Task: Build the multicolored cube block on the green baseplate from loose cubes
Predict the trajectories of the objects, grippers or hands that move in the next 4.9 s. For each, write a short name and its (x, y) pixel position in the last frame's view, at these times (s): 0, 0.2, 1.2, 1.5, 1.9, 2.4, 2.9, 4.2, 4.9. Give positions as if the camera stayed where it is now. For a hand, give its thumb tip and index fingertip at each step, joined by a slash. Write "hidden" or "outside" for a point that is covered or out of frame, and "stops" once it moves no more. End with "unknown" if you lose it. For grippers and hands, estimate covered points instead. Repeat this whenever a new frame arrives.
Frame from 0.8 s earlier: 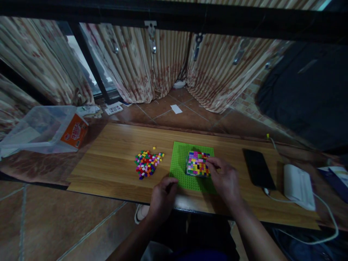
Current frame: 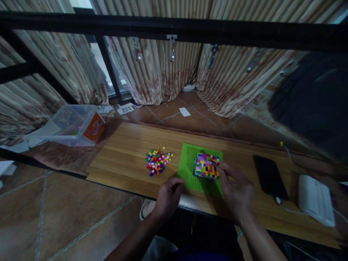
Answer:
light pink cube: hidden hidden (170, 163) (171, 174) hidden hidden hidden hidden hidden
yellow cube piece: hidden hidden hidden hidden (172, 176) (172, 177) (170, 177) hidden (171, 163)
left hand: (183, 186)/(186, 185) (179, 186)/(182, 185) (169, 181)/(171, 177) (169, 178)/(173, 173) (170, 177)/(171, 176) (169, 175)/(172, 175) (168, 178)/(171, 176) (167, 179)/(171, 176) (163, 178)/(169, 174)
right hand: (218, 171)/(216, 166) (198, 173)/(192, 170) (172, 163)/(169, 164) (169, 175)/(167, 174) (172, 173)/(169, 171) (173, 173)/(169, 171) (171, 174)/(166, 170) (169, 173)/(163, 172) (172, 164)/(169, 163)

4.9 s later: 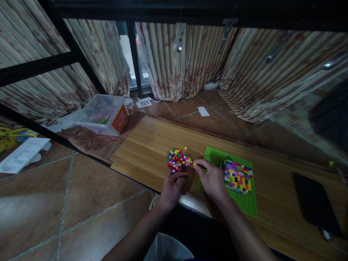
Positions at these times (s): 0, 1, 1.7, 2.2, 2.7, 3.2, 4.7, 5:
yellow cube piece: (195, 165) (191, 161) (196, 171) (211, 185) (224, 192) (254, 178) hidden hidden
left hand: (186, 180)/(191, 176) (186, 180)/(190, 177) (185, 179)/(189, 176) (212, 183)/(207, 192) (224, 190)/(221, 201) (211, 190)/(211, 186) (236, 202)/(228, 196) (246, 205)/(238, 197)
right hand: (196, 166)/(192, 165) (192, 162)/(188, 163) (197, 173)/(196, 170) (212, 188)/(211, 183) (225, 195)/(223, 192) (261, 181)/(254, 177) (238, 212)/(229, 204) (254, 209)/(246, 205)

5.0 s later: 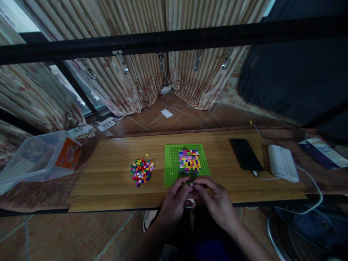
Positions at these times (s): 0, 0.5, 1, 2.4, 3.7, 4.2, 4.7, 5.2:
light pink cube: (191, 184) (205, 165) (197, 156) hidden hidden hidden hidden hidden
orange cube: hidden hidden hidden hidden hidden hidden (152, 186) (160, 187)
left hand: (191, 184)/(191, 180) (173, 187)/(172, 185) (171, 188)/(170, 185) (170, 190)/(171, 187) (139, 193)/(141, 188) (142, 191)/(141, 186) (147, 190)/(147, 186) (160, 193)/(157, 189)
right hand: (198, 185)/(194, 184) (208, 166)/(205, 163) (201, 158)/(196, 157) (198, 154)/(198, 156) (148, 183)/(146, 186) (148, 183)/(145, 185) (154, 186)/(152, 182) (162, 190)/(162, 184)

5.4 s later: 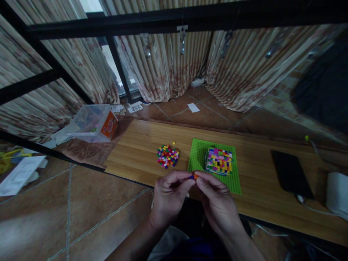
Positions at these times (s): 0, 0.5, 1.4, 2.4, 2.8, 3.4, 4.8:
orange cube: (196, 176) (199, 179) (233, 161) (231, 161) hidden hidden (174, 171)
dark purple cube: (192, 177) (196, 179) hidden hidden hidden hidden (177, 171)
left hand: (194, 182)/(193, 178) (198, 184)/(197, 181) (232, 184)/(230, 165) (236, 184)/(231, 164) (235, 182)/(230, 162) (222, 184)/(222, 169) (173, 170)/(175, 174)
right hand: (198, 180)/(198, 173) (200, 182)/(199, 177) (237, 163)/(233, 161) (235, 160)/(233, 161) (234, 160)/(233, 162) (254, 161)/(244, 164) (178, 172)/(176, 174)

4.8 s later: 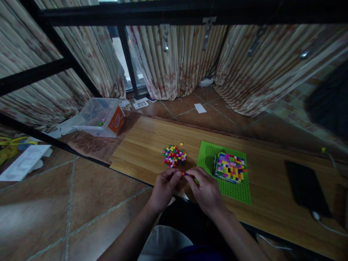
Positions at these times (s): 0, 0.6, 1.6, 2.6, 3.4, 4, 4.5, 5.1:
orange cube: (183, 174) (205, 182) hidden hidden hidden hidden hidden hidden
dark purple cube: (186, 174) hidden (238, 183) hidden hidden hidden hidden hidden
left hand: (182, 173)/(183, 177) (206, 179)/(205, 189) (235, 178)/(233, 187) (245, 183)/(242, 169) (246, 186)/(240, 168) (246, 185)/(240, 169) (251, 188)/(243, 167) (249, 186)/(246, 168)
right hand: (187, 176)/(185, 177) (210, 186)/(203, 185) (244, 187)/(237, 184) (250, 166)/(246, 167) (249, 163)/(242, 167) (251, 165)/(244, 168) (255, 171)/(245, 169) (253, 172)/(243, 170)

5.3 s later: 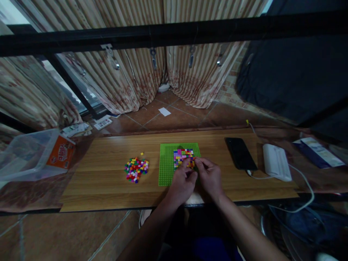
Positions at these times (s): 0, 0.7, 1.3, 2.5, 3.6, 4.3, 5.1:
green cube: hidden hidden hidden hidden (147, 166) (157, 174) (165, 184)
left hand: (196, 174)/(193, 159) (195, 175)/(194, 160) (139, 192)/(143, 188) (139, 193)/(142, 188) (146, 179)/(149, 174) (151, 174)/(152, 173) (161, 188)/(160, 180)
right hand: (197, 160)/(192, 161) (195, 164)/(192, 162) (155, 182)/(152, 180) (147, 179)/(146, 179) (151, 165)/(149, 168) (158, 174)/(156, 174) (168, 186)/(165, 181)

